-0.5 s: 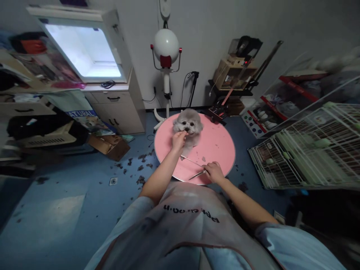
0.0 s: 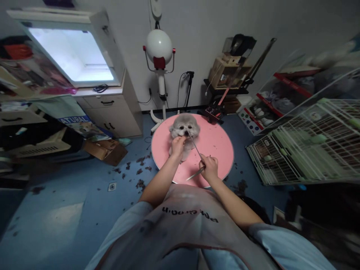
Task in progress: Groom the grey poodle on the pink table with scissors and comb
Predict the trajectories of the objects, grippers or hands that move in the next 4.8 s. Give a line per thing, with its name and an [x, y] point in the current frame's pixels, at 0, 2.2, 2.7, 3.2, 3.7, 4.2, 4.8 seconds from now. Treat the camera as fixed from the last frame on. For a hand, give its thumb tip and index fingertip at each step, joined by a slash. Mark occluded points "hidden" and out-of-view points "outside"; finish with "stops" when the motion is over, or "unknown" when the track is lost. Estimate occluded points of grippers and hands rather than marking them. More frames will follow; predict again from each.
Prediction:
metal grooming scissors: [196, 173] hidden [196, 152] [172, 139] stops
purple grooming comb: [195, 146] [200, 172] stops
grey poodle: [184, 131] [188, 132] [190, 134] [191, 138] stops
left hand: [185, 136]/[185, 139] [175, 118]/[182, 127] [189, 124]/[188, 130] [191, 131]/[188, 133] [190, 131]/[189, 133] [188, 131]/[187, 133] [187, 134]/[188, 136]

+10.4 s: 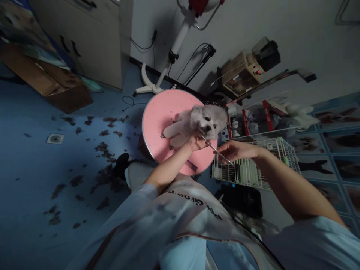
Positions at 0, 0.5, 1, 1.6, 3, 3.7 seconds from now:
metal grooming scissors: [215, 150] [214, 150] [206, 149] hidden [192, 163] [195, 146]
purple grooming comb: [191, 165] [191, 165] [191, 165] [183, 158] [193, 145] [199, 130]
right hand: [224, 163]/[213, 157] [222, 163]/[213, 158] [215, 165]/[208, 161] [187, 165]/[187, 164] [197, 158]/[194, 154] [207, 146]/[204, 145]

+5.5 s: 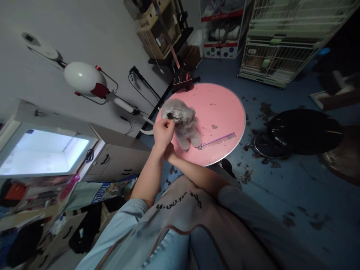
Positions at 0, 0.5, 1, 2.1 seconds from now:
left hand: [172, 121]/[171, 128] [173, 124]/[171, 130] [170, 122]/[170, 128] [176, 130]/[176, 134]

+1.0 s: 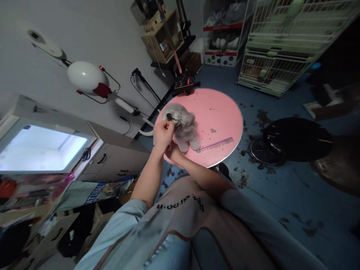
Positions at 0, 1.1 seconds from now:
left hand: [171, 123]/[171, 129] [176, 132]/[177, 136]

